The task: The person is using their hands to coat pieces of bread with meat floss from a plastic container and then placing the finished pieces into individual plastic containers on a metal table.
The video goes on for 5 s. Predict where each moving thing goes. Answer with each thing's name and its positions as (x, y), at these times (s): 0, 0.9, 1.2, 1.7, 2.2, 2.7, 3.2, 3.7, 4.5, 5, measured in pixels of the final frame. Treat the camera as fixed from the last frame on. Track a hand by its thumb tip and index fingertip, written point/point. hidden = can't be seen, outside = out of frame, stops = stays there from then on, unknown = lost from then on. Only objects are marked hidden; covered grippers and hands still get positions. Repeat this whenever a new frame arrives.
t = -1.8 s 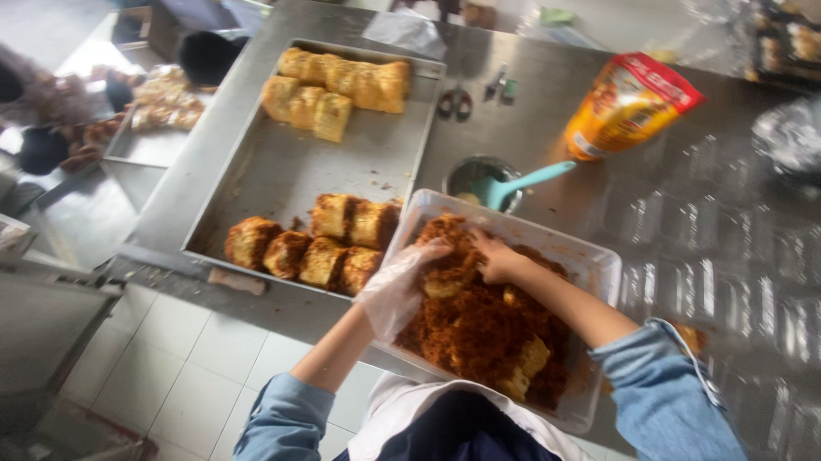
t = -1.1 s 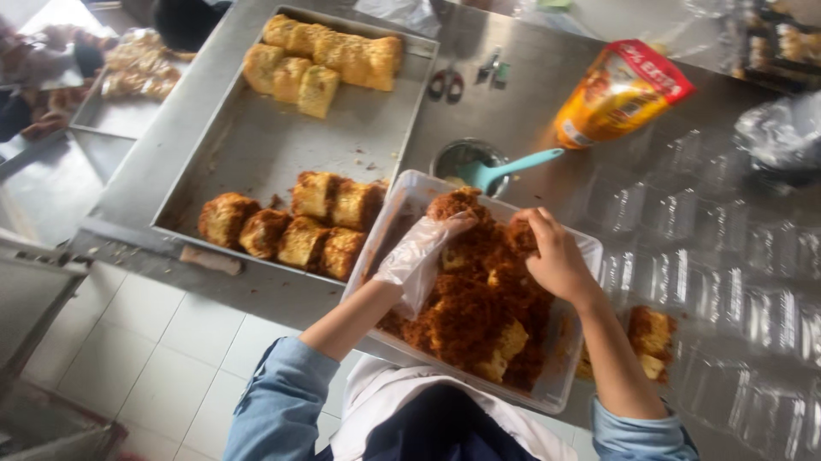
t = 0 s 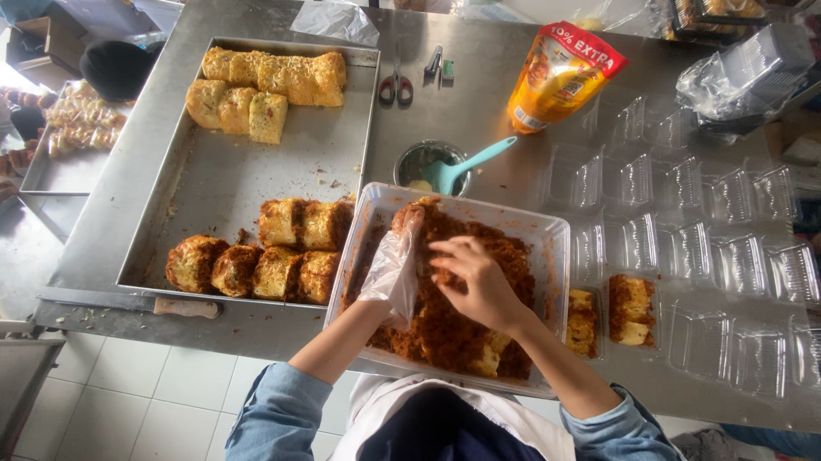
floss-coated bread roll: (423, 228) (432, 225) (420, 222) (424, 224) (416, 223) (414, 220) (424, 222) (417, 226) (413, 214) (413, 215)
left hand: (400, 293)/(411, 235) (448, 252)/(448, 218) (419, 227)/(428, 225) (425, 264)/(428, 223) (416, 240)/(425, 238) (417, 257)/(423, 233) (419, 251)/(424, 227) (416, 262)/(406, 228) (428, 230)/(428, 212) (434, 237)/(433, 216)
right hand: (435, 285)/(426, 272) (447, 219)/(448, 212) (448, 248)/(445, 233) (441, 259)/(442, 246) (431, 267)/(417, 255) (446, 265)/(436, 256) (451, 232)/(461, 215) (432, 268)/(427, 259) (455, 258)/(443, 233) (465, 217)/(465, 209)

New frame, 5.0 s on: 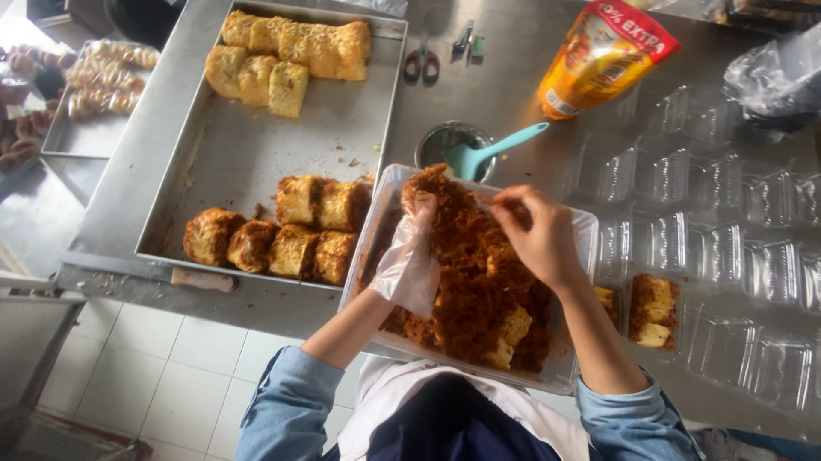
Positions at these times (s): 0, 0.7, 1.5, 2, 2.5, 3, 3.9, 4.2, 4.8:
floss-coated bread roll: (439, 201) (450, 206) (453, 214) (439, 211) (442, 214) (437, 212) (433, 211) (453, 212) (455, 219)
left hand: (460, 225)/(459, 203) (468, 246)/(439, 175) (472, 258)/(458, 181) (428, 222)/(434, 217) (430, 225)/(429, 210) (428, 227)/(426, 213) (422, 226)/(419, 214) (427, 249)/(425, 239) (464, 243)/(460, 212)
right hand: (495, 207)/(495, 198) (472, 217)/(484, 207) (464, 201)/(468, 196) (468, 250)/(470, 232) (474, 222)/(472, 219) (462, 260)/(466, 213) (454, 252)/(452, 245) (449, 248)/(491, 188) (475, 236)/(479, 190)

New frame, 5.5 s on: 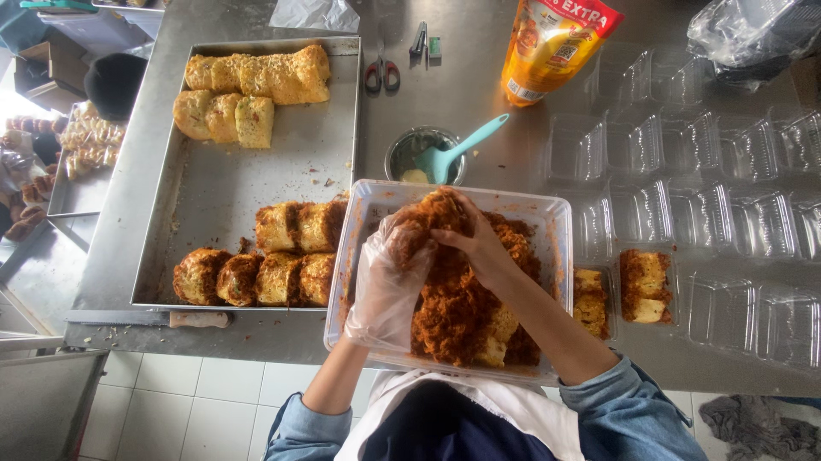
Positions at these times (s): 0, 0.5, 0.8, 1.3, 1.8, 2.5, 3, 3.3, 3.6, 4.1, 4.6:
floss-coated bread roll: (430, 228) (434, 229) (432, 227) (438, 223) (403, 238) (409, 238) (440, 233) (439, 235) (479, 222) (469, 233) (435, 239)
left hand: (431, 244)/(430, 220) (425, 249)/(423, 213) (413, 230)/(412, 224) (408, 229)/(396, 187) (369, 220)/(400, 214) (380, 229)/(407, 217) (408, 242)/(387, 195) (442, 276)/(414, 203) (430, 264)/(415, 213) (406, 227)/(444, 214) (412, 244)/(423, 231)
right hand: (437, 238)/(439, 193) (446, 234)/(443, 190) (441, 236)/(437, 198) (438, 239)/(439, 191) (452, 238)/(451, 192) (422, 268)/(442, 198) (437, 255)/(450, 183) (449, 251)/(453, 192) (470, 247)/(482, 192) (456, 273)/(483, 206) (442, 299)/(412, 251)

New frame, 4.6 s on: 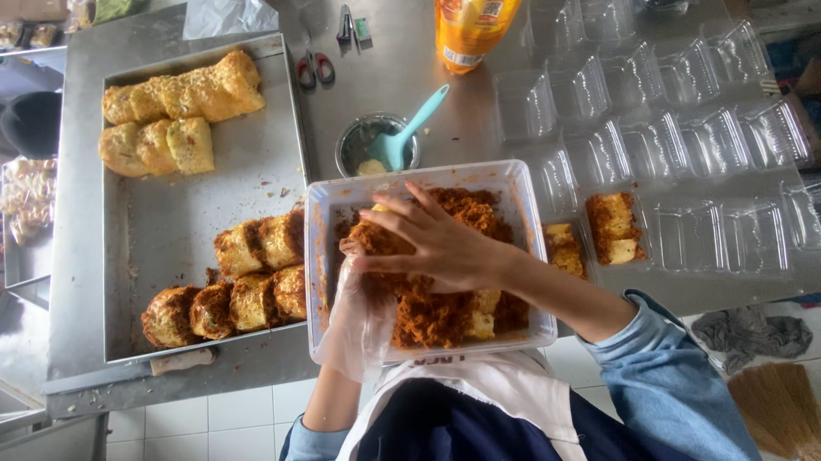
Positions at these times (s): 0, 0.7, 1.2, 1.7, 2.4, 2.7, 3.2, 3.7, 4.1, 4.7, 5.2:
floss-coated bread roll: (381, 241) (416, 235) (462, 252) (663, 211) (667, 222) (685, 236) stops
floss-coated bread roll: hidden hidden hidden hidden hidden hidden (416, 290) (410, 298) (409, 308) (411, 307) (417, 299)
left hand: (361, 250)/(375, 231) (340, 254)/(332, 229) (402, 257)/(374, 224) (379, 261)/(360, 224) (384, 268)/(362, 226) (377, 288)/(379, 279) (390, 299)/(418, 271) (404, 317)/(385, 270) (407, 324)/(409, 308) (411, 332)/(396, 316) (403, 307)/(393, 274)
right hand: (408, 294)/(359, 259) (416, 244)/(414, 172) (484, 263)/(481, 171) (662, 239)/(710, 129) (655, 214)/(656, 148) (503, 247)/(486, 212) (477, 258)/(464, 226) (445, 324)/(439, 305) (430, 288)/(428, 279) (443, 325)/(441, 315) (450, 302)/(428, 289)

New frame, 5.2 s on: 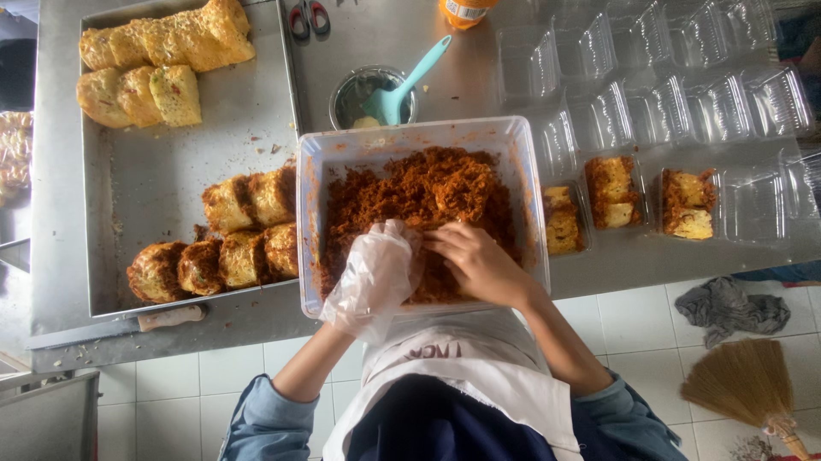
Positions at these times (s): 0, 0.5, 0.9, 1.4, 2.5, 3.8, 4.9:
floss-coated bread roll: (417, 256) (419, 256) (384, 238) (403, 221) (357, 217) (371, 188) (372, 186)
left hand: (402, 264)/(393, 230) (439, 299)/(426, 214) (390, 264)/(380, 207) (387, 238)/(376, 201) (335, 224)/(337, 202) (372, 231)/(346, 175) (374, 227)/(359, 183)
right hand: (450, 260)/(428, 246) (481, 228)/(470, 208) (458, 259)/(460, 221) (411, 259)/(450, 182) (431, 180)/(387, 164) (402, 217)/(390, 206) (384, 169)/(368, 165)

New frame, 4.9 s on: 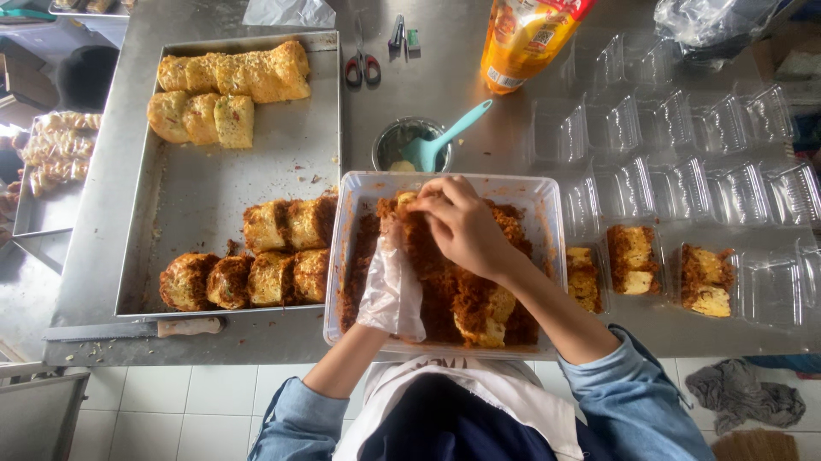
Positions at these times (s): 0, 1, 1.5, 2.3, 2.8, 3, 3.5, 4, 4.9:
left hand: (404, 262)/(397, 220) (409, 235)/(396, 212) (409, 259)/(389, 216) (406, 257)/(385, 225) (408, 257)/(391, 225) (387, 242)/(371, 212) (386, 239)/(385, 226) (422, 264)/(404, 226) (417, 262)/(403, 232)
right hand: (425, 210)/(412, 205) (423, 257)/(419, 234) (425, 270)/(425, 254) (420, 248)/(419, 225) (405, 218)/(401, 209) (407, 223)/(414, 202) (410, 268)/(411, 252) (433, 214)/(439, 206) (433, 216)/(430, 210)

